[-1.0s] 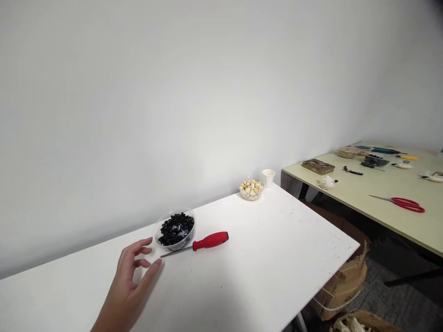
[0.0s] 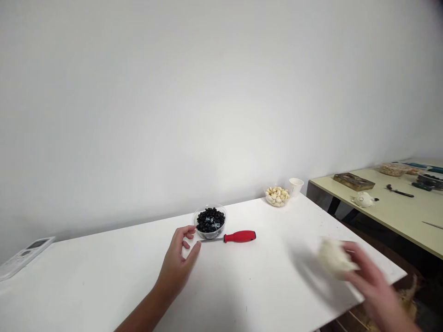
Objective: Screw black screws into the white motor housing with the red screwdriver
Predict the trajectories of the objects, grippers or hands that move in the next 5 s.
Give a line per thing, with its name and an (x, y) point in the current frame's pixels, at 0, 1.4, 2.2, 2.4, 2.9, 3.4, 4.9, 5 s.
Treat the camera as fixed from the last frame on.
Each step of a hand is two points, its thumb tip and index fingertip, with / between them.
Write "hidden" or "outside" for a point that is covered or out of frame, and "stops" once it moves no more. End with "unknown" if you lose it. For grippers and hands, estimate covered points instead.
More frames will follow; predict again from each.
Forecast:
white motor housing: (336, 258) (204, 262) (205, 264) (205, 263) (207, 261) (206, 263) (204, 257) (197, 253)
left hand: (198, 241)/(195, 230) (201, 255)/(199, 259) (203, 255)/(199, 259) (203, 254)/(199, 258) (204, 254)/(201, 257) (202, 253)/(200, 257) (198, 246)/(197, 247) (200, 250)/(199, 242)
right hand: (333, 264)/(330, 252) (212, 228)/(213, 224) (212, 220)/(208, 219) (213, 223)/(205, 220) (212, 227)/(215, 226) (212, 228)/(215, 227) (208, 226)/(209, 230) (203, 237)/(206, 241)

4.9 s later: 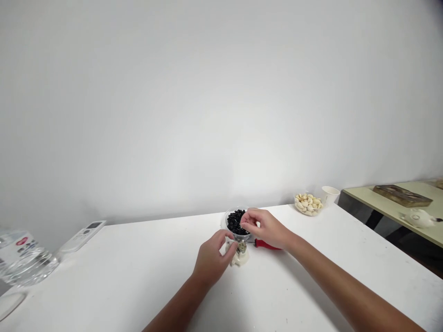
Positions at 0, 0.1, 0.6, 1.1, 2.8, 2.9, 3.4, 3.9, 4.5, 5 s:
small black screw: hidden (237, 236) hidden hidden hidden hidden hidden (243, 238) (243, 252) (244, 248)
left hand: (233, 243)/(231, 243) (236, 246)/(234, 239) (234, 245)/(236, 247) (240, 257)/(246, 257) (235, 242)/(236, 244) (237, 242)/(237, 246) (238, 245)/(238, 252) (240, 248)/(240, 243) (245, 254)/(239, 252) (242, 254)/(238, 261)
right hand: (243, 224)/(243, 228) (243, 234)/(243, 239) (245, 249)/(238, 246) (243, 245)/(239, 248) (240, 283)/(244, 285) (237, 256)/(235, 256) (240, 249)/(238, 247) (247, 236)/(245, 241) (246, 244)/(248, 251) (247, 246)/(250, 254)

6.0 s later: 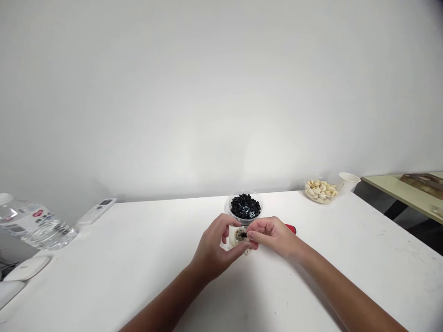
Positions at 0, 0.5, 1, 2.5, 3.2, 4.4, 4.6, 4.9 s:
white motor housing: (239, 239) (243, 237) (244, 236) (249, 233) (245, 238) stops
left hand: (244, 240)/(238, 229) (244, 234)/(243, 249) (243, 234)/(248, 246) (245, 235)/(248, 248) (243, 235)/(242, 250) stops
right hand: (247, 233)/(247, 240) (248, 235)/(246, 234) (249, 230)/(245, 229) (250, 230)/(248, 239) (251, 238)/(248, 243) (248, 233)/(245, 232) stops

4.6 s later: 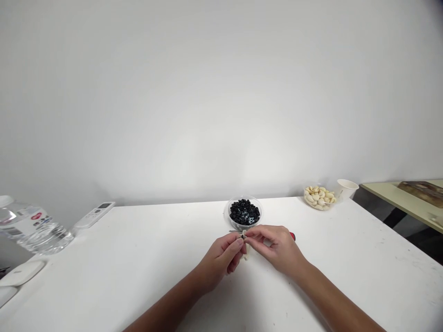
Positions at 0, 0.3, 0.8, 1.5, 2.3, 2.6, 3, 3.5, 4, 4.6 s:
white motor housing: (244, 243) (245, 243) (244, 246) (244, 245) (245, 247) (247, 250) (243, 252) (246, 251) (243, 252) (241, 252)
right hand: (249, 241)/(245, 240) (248, 240)/(245, 242) (249, 243)/(244, 235) (250, 241)/(246, 244) (249, 239)/(253, 251) (248, 239)/(247, 251) (247, 240)/(251, 251) (248, 239)/(251, 249) (248, 238)/(249, 248) (247, 243)/(243, 251)

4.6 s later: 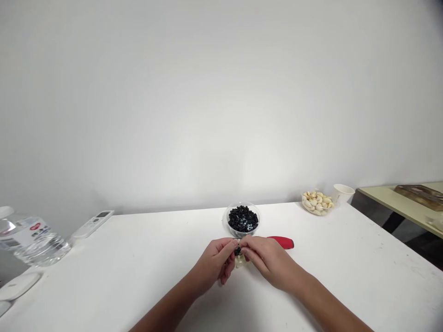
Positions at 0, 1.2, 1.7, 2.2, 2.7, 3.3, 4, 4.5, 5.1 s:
small black screw: (237, 251) (241, 243) (242, 248) (241, 248) (239, 239) (240, 239) (241, 238) (247, 235) (244, 238)
left hand: (238, 239)/(234, 260) (240, 244)/(237, 260) (244, 252)/(243, 257) (242, 252)/(239, 260) (236, 245)/(232, 259) (236, 244)/(231, 246) (234, 240)/(233, 251) (229, 243)/(219, 254) (229, 241)/(223, 262)
right hand: (245, 249)/(242, 258) (246, 247)/(246, 256) (245, 242)/(254, 256) (244, 244)/(254, 260) (243, 247)/(241, 244) (252, 229)/(251, 230) (243, 240)/(245, 245) (249, 232)/(251, 238) (245, 236)/(247, 243)

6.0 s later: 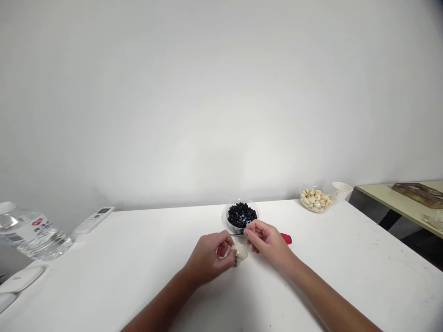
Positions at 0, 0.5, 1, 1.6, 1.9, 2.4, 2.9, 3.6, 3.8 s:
white motor housing: (239, 254) (238, 250) (236, 250) (239, 251) (241, 260) (242, 263) (242, 250) (241, 251) (243, 255)
small black screw: (243, 232) (241, 237) hidden hidden hidden (240, 236) (242, 230) (238, 236) (238, 240)
left hand: (231, 253)/(230, 253) (236, 249)/(222, 255) (235, 250)/(238, 235) (243, 274)/(242, 241) (242, 260)/(235, 248) (247, 257)/(244, 253) (242, 261)/(245, 243) (242, 257)/(241, 249) (240, 265)/(244, 249)
right hand: (245, 231)/(247, 237) (242, 234)/(245, 241) (243, 235)/(244, 242) (250, 226)/(250, 229) (244, 234)/(246, 239) (243, 236)/(239, 235) (245, 231)/(243, 234) (241, 240)/(241, 241) (240, 246)/(242, 244)

